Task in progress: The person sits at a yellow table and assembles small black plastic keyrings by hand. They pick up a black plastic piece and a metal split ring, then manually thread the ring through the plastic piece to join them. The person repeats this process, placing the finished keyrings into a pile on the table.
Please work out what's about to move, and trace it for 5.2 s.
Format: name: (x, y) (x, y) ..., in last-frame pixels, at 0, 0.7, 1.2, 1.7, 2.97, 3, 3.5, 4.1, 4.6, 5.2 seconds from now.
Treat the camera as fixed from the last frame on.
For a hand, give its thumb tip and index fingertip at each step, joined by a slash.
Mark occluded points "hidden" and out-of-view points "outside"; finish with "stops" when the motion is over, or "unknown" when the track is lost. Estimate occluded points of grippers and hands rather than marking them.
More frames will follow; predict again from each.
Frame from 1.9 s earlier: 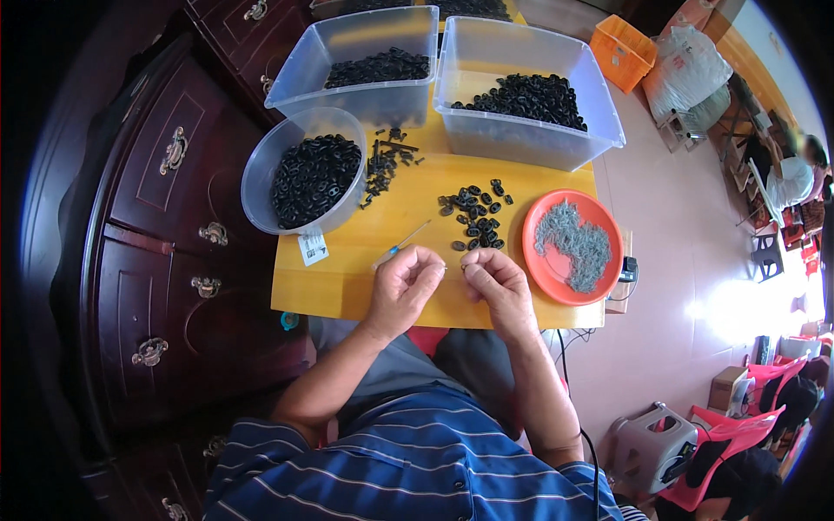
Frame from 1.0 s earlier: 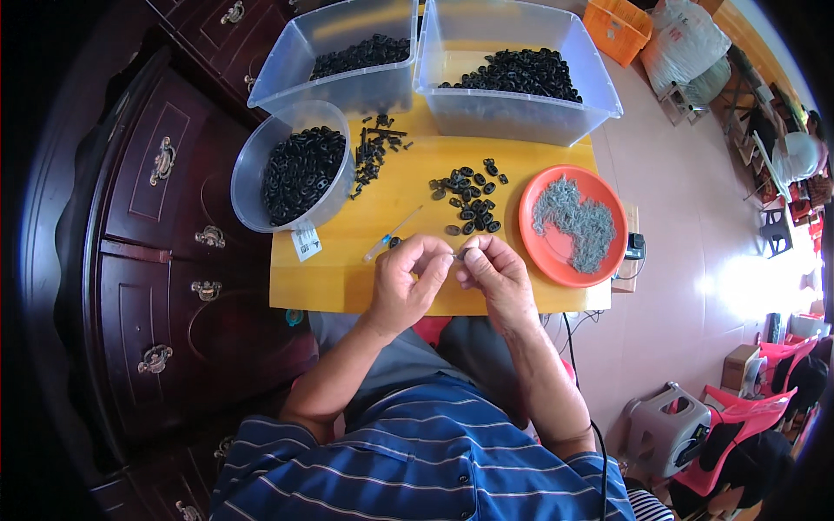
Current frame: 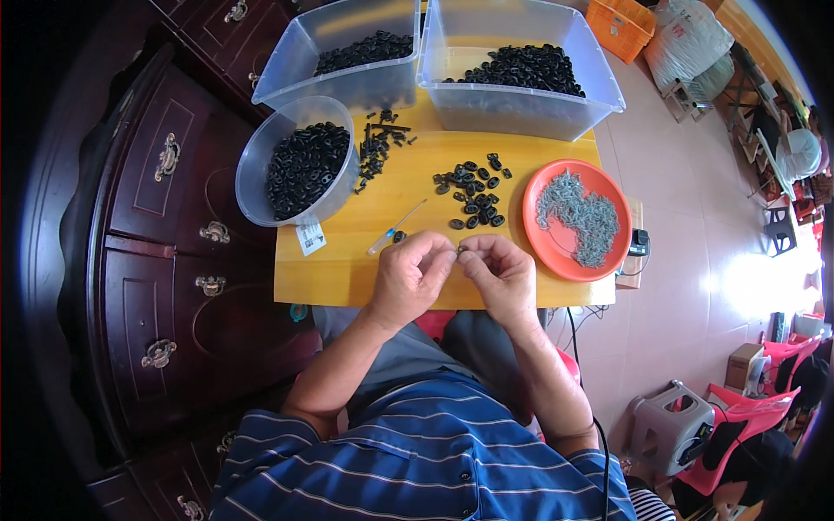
black oval plastic piece: (460, 250) (501, 227) (503, 224) (483, 236) (481, 237) (482, 237) (487, 236) (498, 224) (477, 241) (470, 245)
black oval plastic piece: (456, 224) (456, 224) (460, 224) (466, 236) (460, 237) (460, 236) (468, 250) (497, 291) (452, 239) (455, 241)
left hand: (451, 254)/(447, 254) (448, 242)/(447, 223) (457, 230)/(457, 226) (463, 244)/(468, 230) (461, 252)/(460, 227) (460, 252)/(459, 228) (463, 260)/(472, 241) (497, 297)/(505, 282) (447, 241)/(452, 224) (448, 243)/(451, 228)
right hand: (465, 256)/(463, 248) (507, 230)/(506, 219) (509, 229)/(508, 219) (489, 239)/(487, 228) (487, 239)/(483, 229) (488, 239)/(483, 229) (494, 236)/(490, 227) (506, 231)/(502, 224) (484, 243)/(482, 232) (474, 248)/(474, 235)

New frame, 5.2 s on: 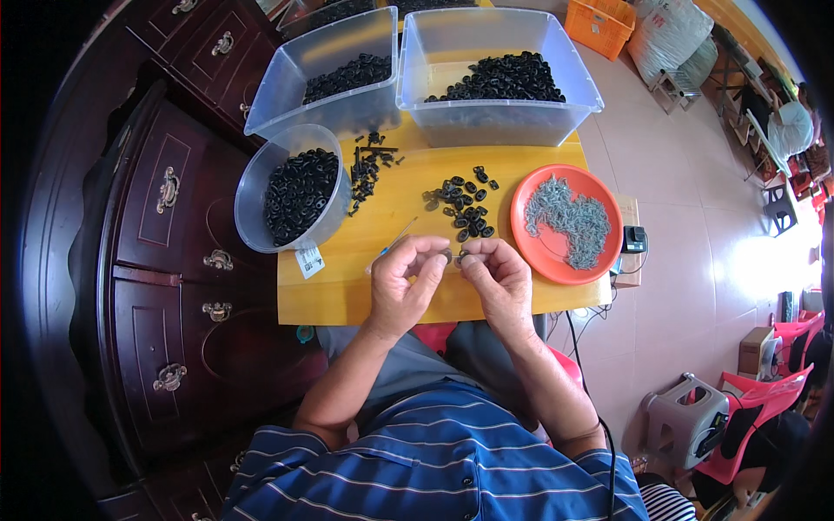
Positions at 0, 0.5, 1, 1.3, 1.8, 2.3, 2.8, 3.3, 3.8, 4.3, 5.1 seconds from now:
small blue and white screwdriver: (391, 244) (391, 244) (391, 244) (391, 244) (391, 244) (391, 244) (387, 248) (357, 221) stops
black oval plastic piece: (461, 258) (456, 258) (466, 251) (466, 255) (469, 254) (462, 258) (439, 283) (437, 285) (414, 264) hidden hidden
black oval plastic piece: (446, 255) (452, 257) (466, 251) (465, 255) (468, 254) (460, 258) (439, 283) (437, 285) (414, 264) hidden hidden
left hand: (439, 258)/(442, 243) (445, 254)/(453, 246) (468, 268)/(467, 230) (465, 264)/(468, 237) (465, 261)/(468, 242) (464, 266)/(467, 244) (380, 260)/(372, 249) (361, 235)/(353, 224) (367, 243)/(367, 230) (436, 235)/(438, 219) (483, 255)/(486, 251)
right hand: (465, 260)/(465, 248) (459, 263)/(457, 255) (478, 249)/(470, 252) (478, 251)/(470, 253) (477, 251)/(467, 255) (468, 254)/(461, 259) (449, 284)/(456, 289) (449, 285)/(459, 287) (428, 261)/(437, 260) (446, 280)/(453, 276) (499, 262)/(488, 259)

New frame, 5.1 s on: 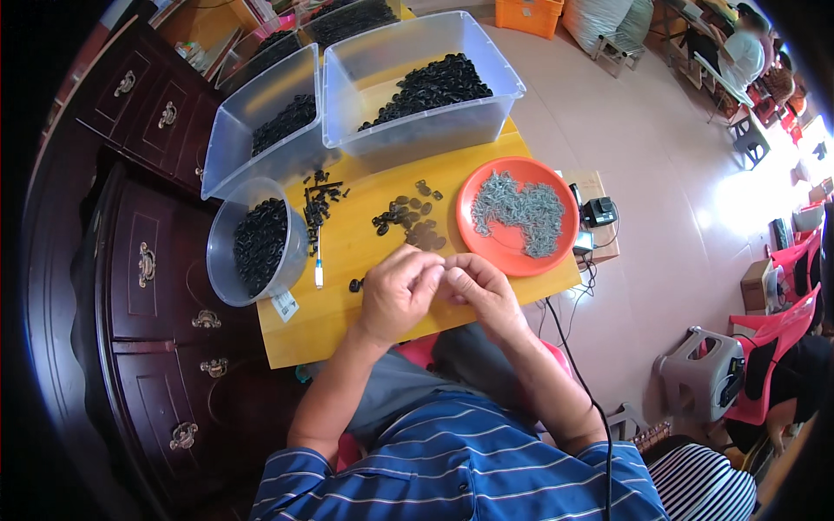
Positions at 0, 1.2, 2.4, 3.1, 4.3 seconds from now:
left hand: (435, 267)/(437, 262) (495, 233)/(492, 231) (442, 285)/(444, 281) (445, 287)/(447, 284) (441, 280)/(443, 278)
right hand: (454, 270)/(445, 269) (423, 311)/(420, 307) (452, 281)/(448, 283) (462, 274)/(459, 268) (461, 277)/(454, 267)

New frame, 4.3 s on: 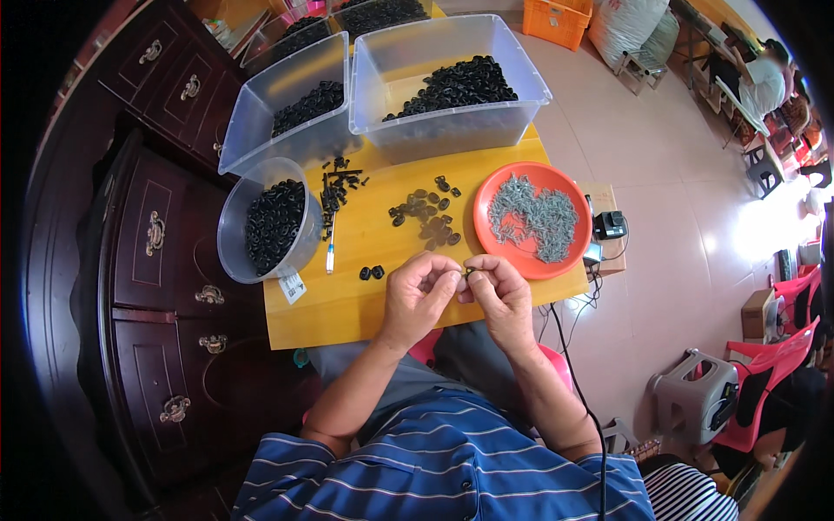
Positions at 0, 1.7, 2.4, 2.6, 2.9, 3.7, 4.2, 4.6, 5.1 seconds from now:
black oval plastic piece: (467, 272) (475, 268) (482, 265) (486, 262) (484, 264) (460, 279) stops
black oval plastic piece: hidden (429, 245) (447, 270) (479, 308) (468, 299) (440, 275) (447, 278) (452, 280) (459, 280)
left hand: (454, 275)/(456, 273) (432, 257)/(428, 243) (445, 278)/(443, 272) (476, 311)/(480, 305) (493, 322)/(495, 310) (434, 284)/(441, 265) (442, 287)/(450, 267) (450, 291)/(459, 267) (462, 290)/(461, 265)
right hand: (473, 274)/(468, 263) (478, 271)/(474, 264) (487, 266)/(484, 258) (490, 264)/(487, 254) (487, 265)/(485, 257) (465, 280)/(463, 270) (459, 284)/(456, 274) (462, 281)/(455, 278) (473, 274)/(466, 279)

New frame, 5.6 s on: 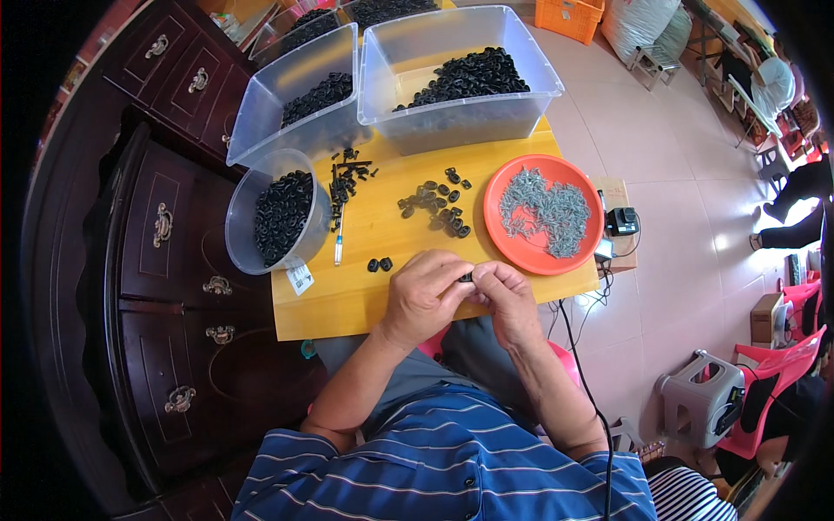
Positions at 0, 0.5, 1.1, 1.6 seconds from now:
left hand: (468, 285)/(469, 267) (454, 291)/(456, 275) (426, 251)/(425, 231) (435, 239)/(437, 227)
right hand: (479, 272)/(472, 278) (465, 281)/(461, 285) (457, 291)/(460, 288) (457, 294)/(460, 290)

